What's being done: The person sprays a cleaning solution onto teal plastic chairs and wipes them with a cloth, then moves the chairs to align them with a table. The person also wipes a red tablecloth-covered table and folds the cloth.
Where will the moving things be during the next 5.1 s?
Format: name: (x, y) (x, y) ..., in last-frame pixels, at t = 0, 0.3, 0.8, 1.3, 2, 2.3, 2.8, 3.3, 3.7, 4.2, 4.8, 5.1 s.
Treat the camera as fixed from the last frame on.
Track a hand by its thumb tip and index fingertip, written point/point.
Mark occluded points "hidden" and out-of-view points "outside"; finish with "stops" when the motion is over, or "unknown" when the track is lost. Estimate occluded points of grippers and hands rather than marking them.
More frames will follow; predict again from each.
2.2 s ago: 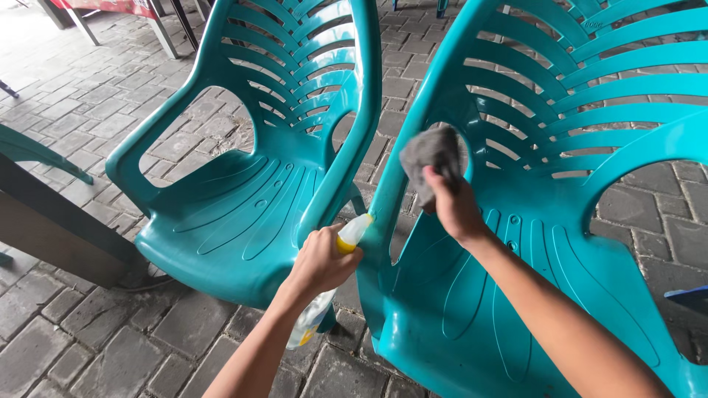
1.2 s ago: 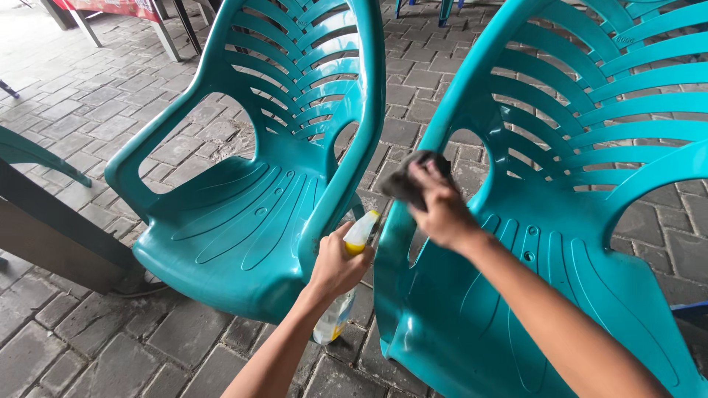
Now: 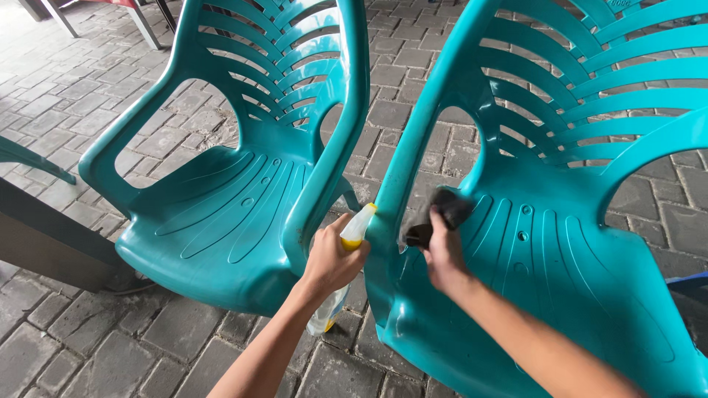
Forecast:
clear spray bottle with yellow nozzle: (340, 270) (340, 272) (343, 270) (340, 271) (341, 256) (345, 267) (345, 271) (380, 286) (407, 296) (463, 298) (488, 316) (521, 339)
dark gray cleaning cloth: (440, 217) (397, 223) (403, 207) (397, 240) (348, 191) (406, 181) (382, 301) (501, 300) (480, 321) (535, 306) (691, 281) outside
teal plastic armchair: (537, 205) (537, 205) (537, 205) (537, 205) (506, 200) (516, 207) stops
left hand: (363, 243)/(358, 220) (368, 243)/(361, 226) (366, 244)/(363, 225) (364, 248)/(356, 230) (362, 238)/(352, 224) (368, 249)/(359, 234) (370, 251)/(360, 240) (402, 279)/(398, 258) (427, 298)/(425, 275) (485, 305)/(486, 283) (510, 350)/(541, 330) (555, 362)/(564, 340)
right hand: (424, 217)/(419, 202) (396, 263)/(393, 220) (415, 238)/(400, 196) (397, 268)/(404, 226) (351, 232)/(345, 217) (413, 186)/(405, 183) (411, 337)/(371, 310) (503, 332)/(494, 292) (496, 357)/(478, 317) (568, 289)/(552, 290) outside/(695, 252) outside

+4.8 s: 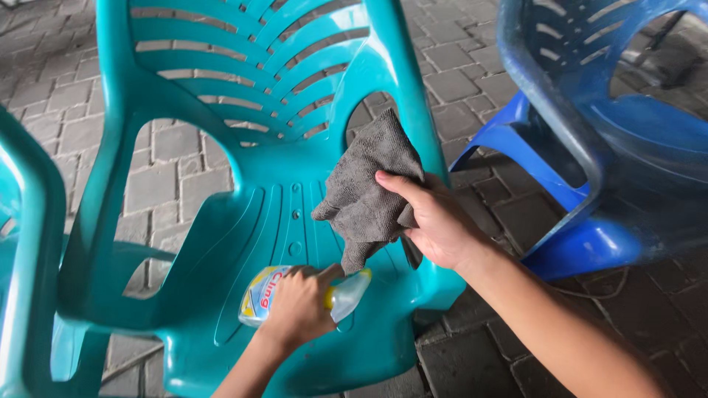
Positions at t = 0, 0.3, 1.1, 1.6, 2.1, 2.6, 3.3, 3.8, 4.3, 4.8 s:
clear spray bottle with yellow nozzle: (299, 296) (320, 303) (339, 304) (342, 271) (372, 237) (366, 234) (372, 207) (354, 211) (339, 217) (345, 223)
dark gray cleaning cloth: (371, 190) (406, 165) (406, 232) (385, 172) (424, 132) (472, 119) (455, 132) (401, 117) (405, 175) (412, 174)
left hand: (331, 309)/(341, 276) (351, 300)/(351, 277) (369, 301)/(365, 280) (374, 272)/(370, 247) (397, 236)/(392, 220) (393, 228)/(386, 217) (399, 193)/(387, 190) (379, 182)/(360, 176) (363, 193)/(353, 174) (370, 222)/(368, 207)
right hand: (383, 176)/(366, 165) (428, 159)/(407, 147) (417, 237)/(406, 207) (399, 171)/(389, 154) (457, 119)/(454, 115) (501, 99)/(487, 101) (469, 116)/(455, 112) (391, 147)/(385, 117) (406, 219)/(402, 184) (410, 216)/(400, 178)

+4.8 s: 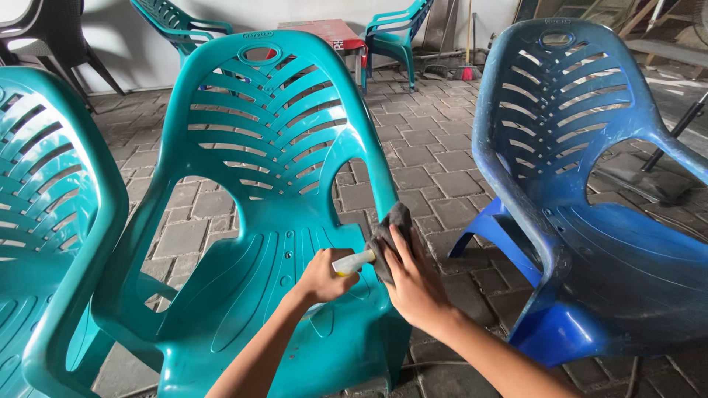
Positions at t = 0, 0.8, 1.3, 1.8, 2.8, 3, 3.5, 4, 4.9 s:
clear spray bottle with yellow nozzle: (332, 274) (318, 277) (321, 277) (316, 276) (304, 276) (302, 271) (284, 274) (288, 268) (257, 270)
dark gray cleaning cloth: (391, 240) (393, 257) (350, 303) (405, 304) (351, 312) (308, 354) (337, 305) (319, 318) (328, 278)
left hand: (353, 276)/(354, 264) (339, 266)/(344, 259) (342, 268)/(347, 263) (338, 274)/(342, 266) (324, 270)/(328, 264) (323, 264)/(328, 257) (305, 270)/(308, 262) (306, 266)/(308, 257) (272, 262)/(274, 254)
right hand: (386, 276)/(380, 241) (394, 297)/(379, 265) (343, 338)/(341, 300) (420, 310)/(403, 305) (348, 344)/(334, 315) outside/(278, 373) (337, 331)/(321, 312) (307, 376)/(300, 323) (309, 303)/(309, 278)

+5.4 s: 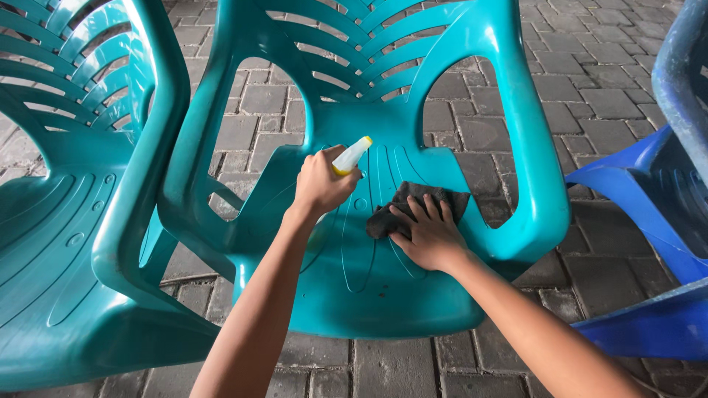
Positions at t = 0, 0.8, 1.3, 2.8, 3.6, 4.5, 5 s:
clear spray bottle with yellow nozzle: (334, 182) (355, 221) (370, 218) (370, 211) (362, 196) (385, 184) (337, 113)
dark gray cleaning cloth: (416, 210) (464, 284) (448, 245) (402, 272) (410, 207) (395, 162) (388, 178)
teal plastic armchair: (363, 155) (393, 188) (390, 180) stops
left hand: (356, 173)/(350, 159) (392, 196)/(378, 194) (403, 194)/(395, 182) (395, 193)/(395, 184) (385, 178)/(386, 172) (395, 187)/(391, 174) (367, 90)/(365, 79)
right hand: (393, 237)/(394, 206) (446, 324)/(434, 283) (418, 278)/(417, 243) (410, 303)/(404, 268) (406, 236)/(409, 203) (390, 196)/(384, 168) (382, 204)/(384, 166)

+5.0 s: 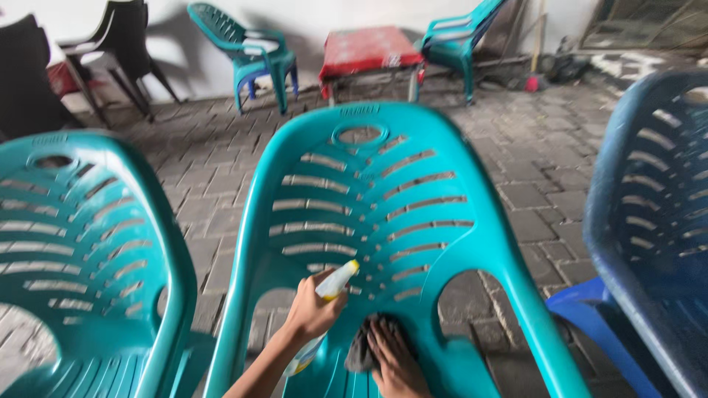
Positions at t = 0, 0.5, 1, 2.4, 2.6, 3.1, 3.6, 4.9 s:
clear spray bottle with yellow nozzle: (319, 315) (312, 290) (302, 302) (301, 288) (299, 284) (289, 293) (283, 280) (309, 286)
dark gray cleaning cloth: (374, 343) (381, 334) (376, 341) (406, 203) (360, 215) (373, 199) (353, 193) (370, 219)
left hand: (342, 293)/(341, 279) (329, 284)/(327, 272) (317, 277)/(311, 270) (319, 278)/(313, 263) (313, 275)/(309, 263) (303, 279)/(297, 266) (296, 275)/(288, 264) (321, 282)/(319, 269)
right hand: (371, 370)/(369, 332) (387, 364)/(380, 327) (378, 371)/(375, 333) (388, 219)/(412, 193) (341, 237)/(356, 211) (345, 207)/(373, 186) (341, 211)/(350, 177) (370, 241)/(364, 213)

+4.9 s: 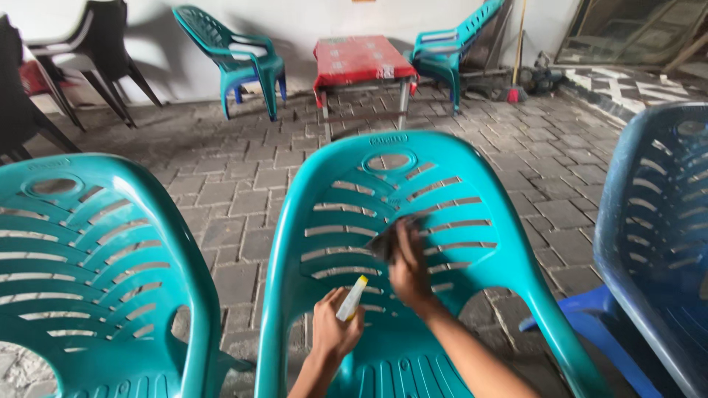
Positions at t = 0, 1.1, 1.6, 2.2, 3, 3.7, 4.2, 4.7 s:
clear spray bottle with yellow nozzle: (347, 312) (331, 331) (327, 332) (344, 328) (340, 326) (335, 330) (351, 345) (347, 350)
dark gray cleaning cloth: (396, 240) (429, 297) (359, 329) (380, 349) outside outside outside outside
left hand: (359, 308)/(355, 294) (347, 320)/(337, 296) (343, 319)/(340, 306) (356, 321)/(354, 309) (353, 323)/(349, 301) (351, 326)/(346, 302) (366, 344)/(363, 319) (368, 334)/(352, 314)
right hand: (396, 261)/(391, 235) (425, 314)/(434, 286) (374, 349)/(350, 327) (358, 358)/(370, 331) outside outside/(394, 395) outside outside/(391, 397)

